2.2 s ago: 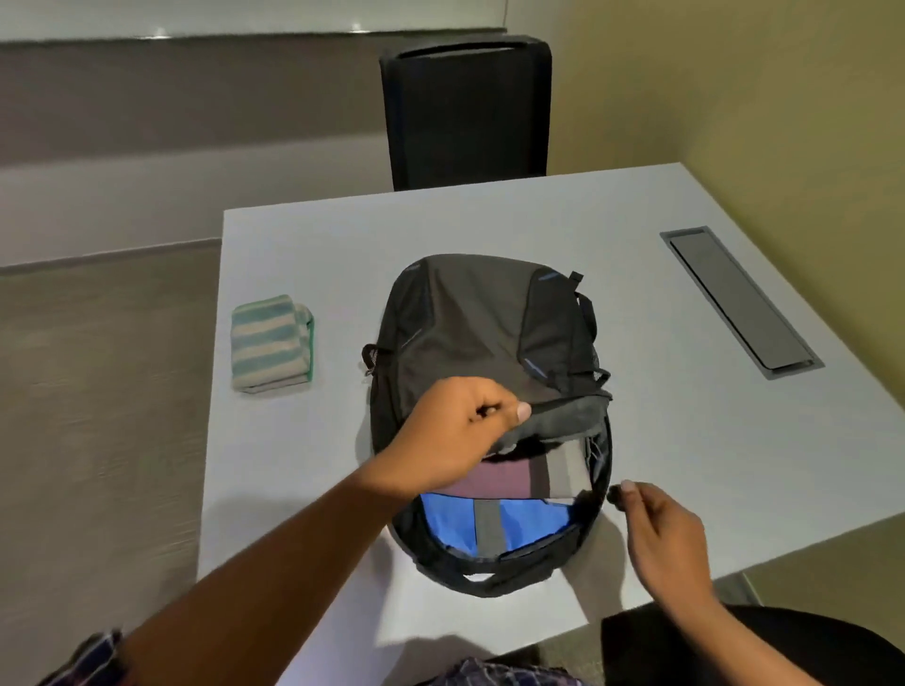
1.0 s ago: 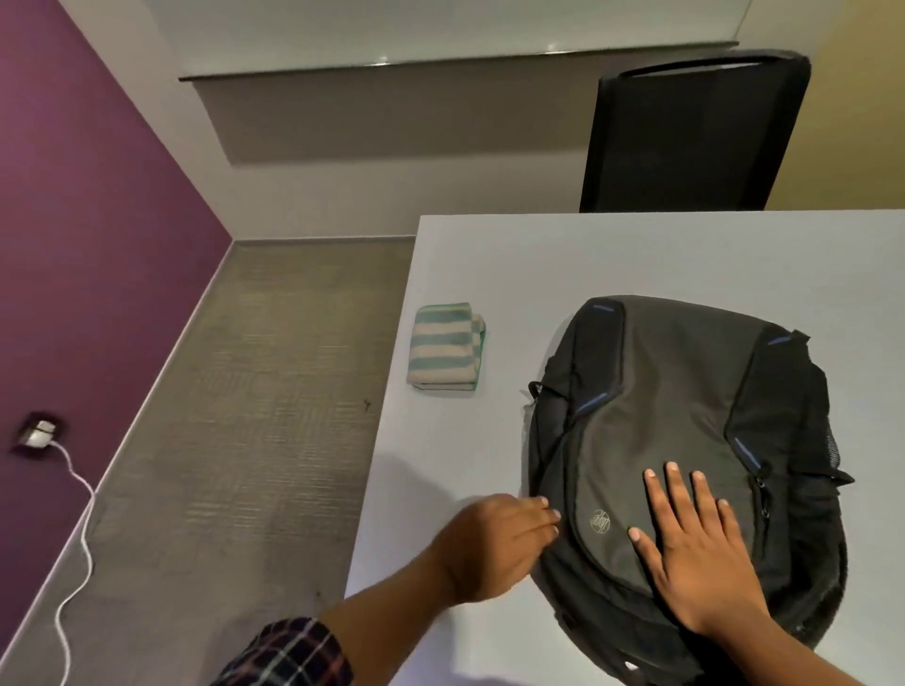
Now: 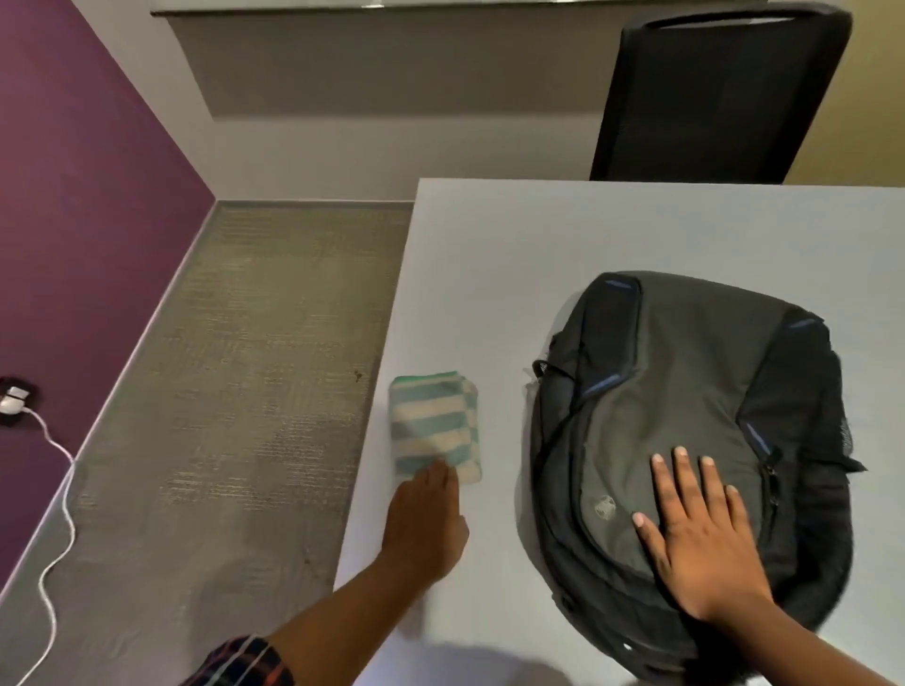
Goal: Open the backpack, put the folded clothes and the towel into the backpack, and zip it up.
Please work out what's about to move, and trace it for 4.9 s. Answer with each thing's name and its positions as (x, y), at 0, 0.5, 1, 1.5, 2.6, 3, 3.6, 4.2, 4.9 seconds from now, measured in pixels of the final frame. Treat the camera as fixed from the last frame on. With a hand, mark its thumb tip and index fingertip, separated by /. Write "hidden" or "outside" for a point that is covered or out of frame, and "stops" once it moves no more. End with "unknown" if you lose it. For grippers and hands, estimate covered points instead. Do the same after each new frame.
black and gray backpack: (690, 460) (690, 460) (690, 460) (690, 460) (690, 460) (680, 468) (729, 466) (742, 469) (733, 468)
green and white striped towel: (434, 426) (435, 519) (454, 526) (467, 519) (815, 595) outside outside (674, 531) (656, 550)
left hand: (457, 521)/(452, 475) (421, 552)/(413, 525) (435, 533)/(425, 530) (481, 546)/(498, 504) (678, 632)/(676, 591) (691, 669)/(663, 643) (870, 382)/(838, 401) (876, 423)/(846, 440) (840, 444)/(810, 458)
right hand: (646, 507)/(667, 464) (644, 511)/(664, 458) (549, 531)/(571, 457) (464, 557)/(487, 454) (832, 617)/(840, 504) outside outside/(870, 615) (655, 594)/(638, 514) (654, 602)/(622, 543)

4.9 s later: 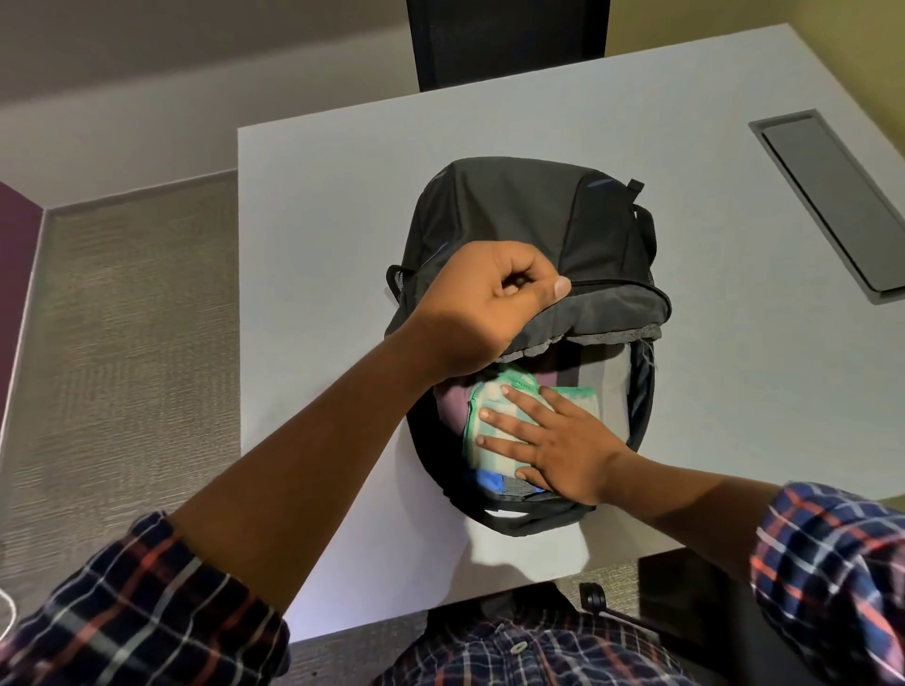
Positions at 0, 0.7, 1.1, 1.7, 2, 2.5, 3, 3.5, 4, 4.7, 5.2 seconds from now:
black and gray backpack: (532, 332) (523, 344) (527, 346) (529, 339) (530, 341) (514, 343) (513, 341) (518, 339) (516, 336) (547, 334) (528, 335)
green and white striped towel: (512, 424) (526, 463) (588, 472) hidden hidden hidden hidden hidden hidden hidden hidden
left hand: (557, 280)/(545, 300) (565, 409)/(551, 420) (575, 501)/(580, 445) (568, 503)/(581, 444) (614, 404)/(607, 349) (645, 348)/(636, 315) (636, 346)/(636, 310) (632, 355)/(670, 326) (627, 353)/(666, 322) (606, 410)/(634, 381) (582, 505)/(582, 488)
right hand: (520, 466)/(484, 427) (549, 485)/(543, 426) (664, 403)/(651, 378) (581, 388)/(586, 338) (673, 341)/(667, 316) (656, 327)/(643, 325) (664, 335)/(662, 348) (683, 361)/(670, 355) (674, 385)/(664, 383) (612, 500)/(605, 500) (586, 511)/(597, 523)

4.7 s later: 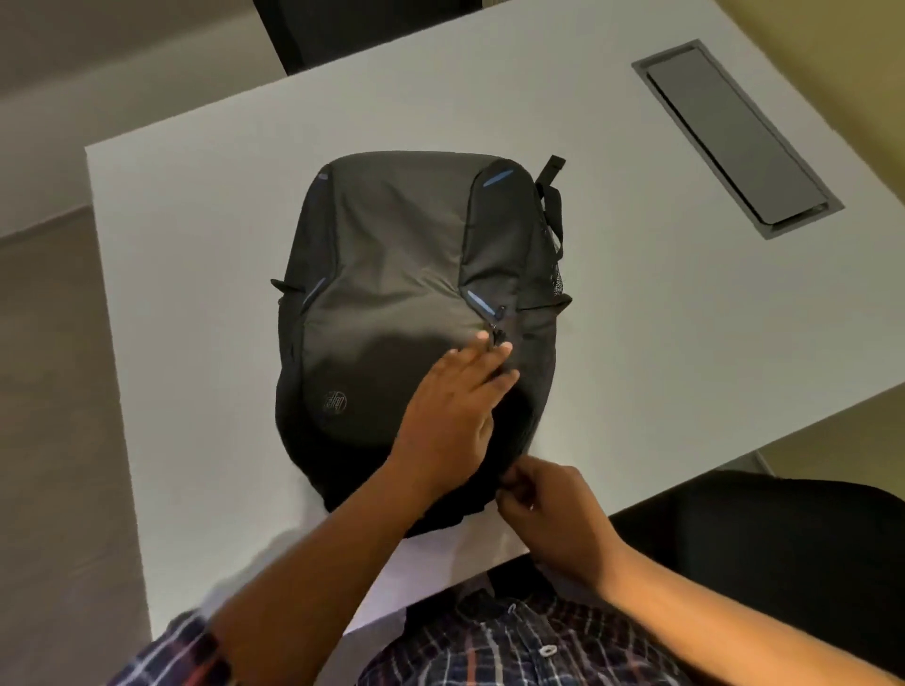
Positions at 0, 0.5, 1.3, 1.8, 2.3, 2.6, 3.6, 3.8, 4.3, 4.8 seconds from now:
black and gray backpack: (417, 332) (393, 338) (395, 339) (381, 343) (335, 368) (305, 383) hidden hidden hidden hidden
left hand: (485, 403)/(512, 368) (471, 508)/(471, 489) (447, 497)/(455, 495) (333, 524)/(341, 505) (267, 526)/(281, 510) (227, 534)/(237, 520) unknown
right hand: (502, 496)/(497, 496) (470, 516)/(479, 528) (483, 471)/(438, 443) (496, 461)/(444, 439) (318, 528)/(302, 454) (327, 496)/(288, 447) unknown

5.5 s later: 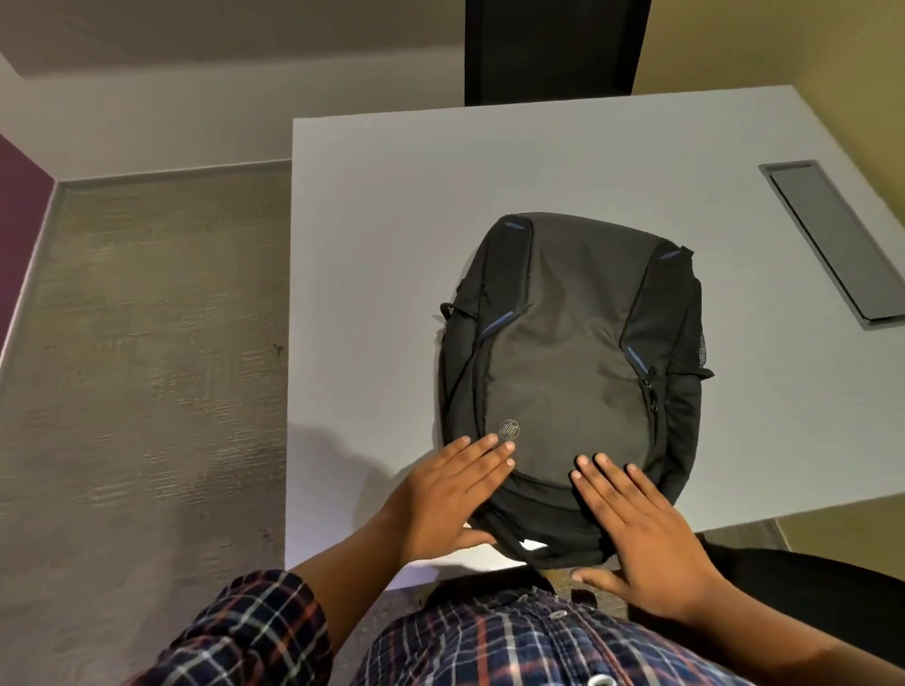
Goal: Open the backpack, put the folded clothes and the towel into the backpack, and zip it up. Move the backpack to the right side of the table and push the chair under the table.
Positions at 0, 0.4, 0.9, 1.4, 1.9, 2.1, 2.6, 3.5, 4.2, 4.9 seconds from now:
black and gray backpack: (568, 382) (563, 377) (572, 383) (667, 370) (866, 336) (840, 303) (868, 270) outside outside outside
left hand: (500, 535)/(505, 458) (484, 528)/(497, 453) (475, 496)/(503, 458) (502, 424)/(562, 382) (708, 191)/(837, 87) (727, 152)/(853, 48) (858, 64)/outside outside outside outside
right hand: (570, 567)/(578, 473) (587, 543)/(570, 465) (617, 517)/(574, 467) (687, 469)/(657, 406) outside outside outside outside outside outside

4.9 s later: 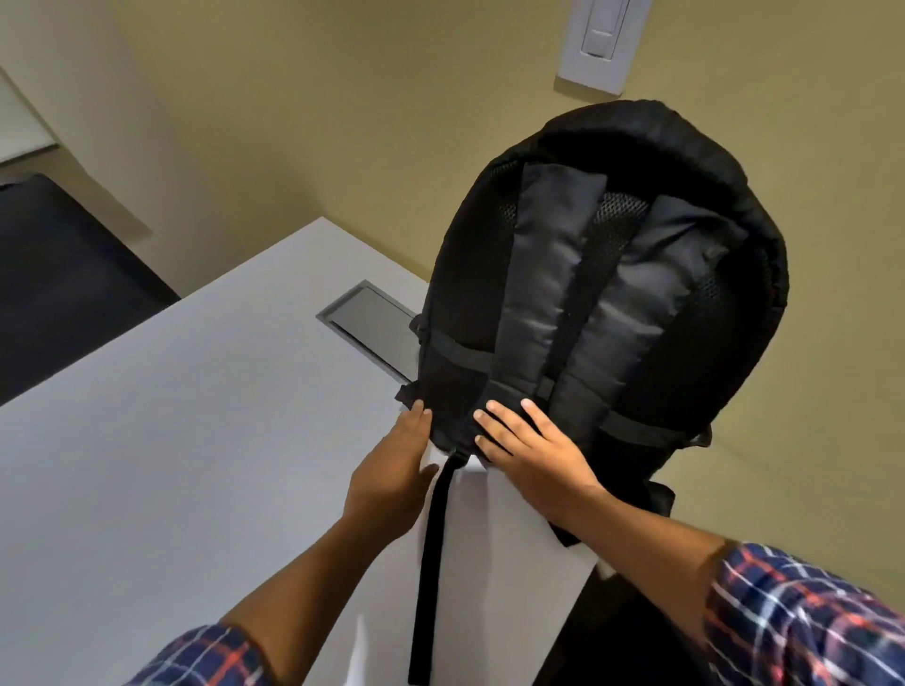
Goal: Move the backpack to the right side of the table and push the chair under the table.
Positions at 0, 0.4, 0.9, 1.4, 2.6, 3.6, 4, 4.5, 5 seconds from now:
black and gray backpack: (594, 311) (606, 280) (614, 256) (610, 267) (597, 267) (571, 282) stops
left hand: (443, 462)/(428, 403) (407, 532)/(379, 479) (405, 533)/(381, 479) (406, 530)/(382, 480) (509, 418)/(491, 362) (429, 519)/(399, 467) outside outside outside
right hand: (522, 462)/(488, 430) (521, 426)/(482, 384) (512, 393)/(479, 354) (461, 513)/(444, 465) (571, 465)/(560, 407) (517, 532)/(511, 468) outside/(392, 626) outside outside

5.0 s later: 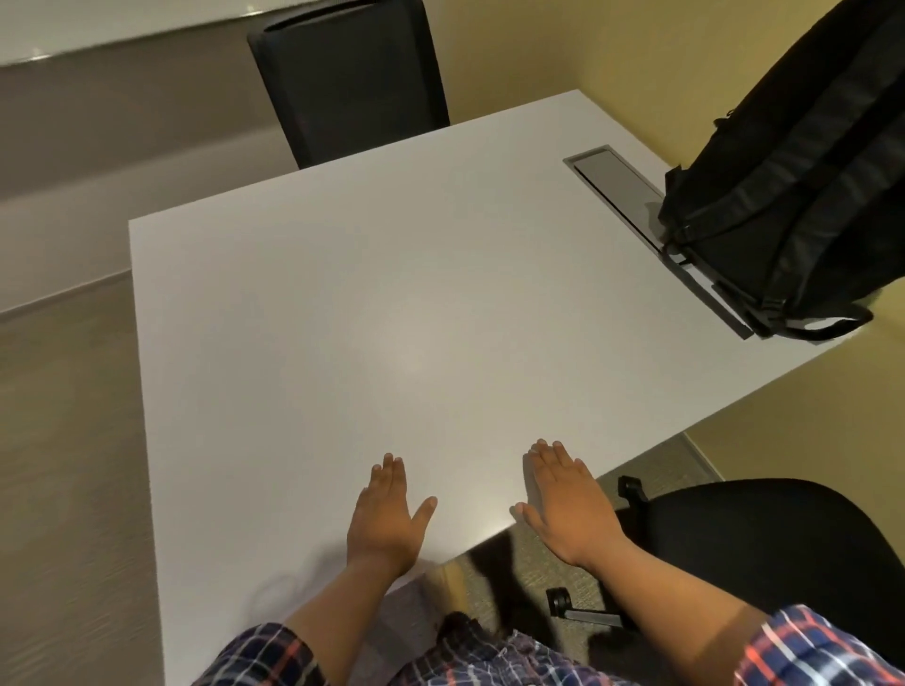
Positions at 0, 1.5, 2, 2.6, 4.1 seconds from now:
black office chair with armrests: (771, 552) (771, 552) outside outside outside
left hand: (430, 492)/(392, 454) outside unknown

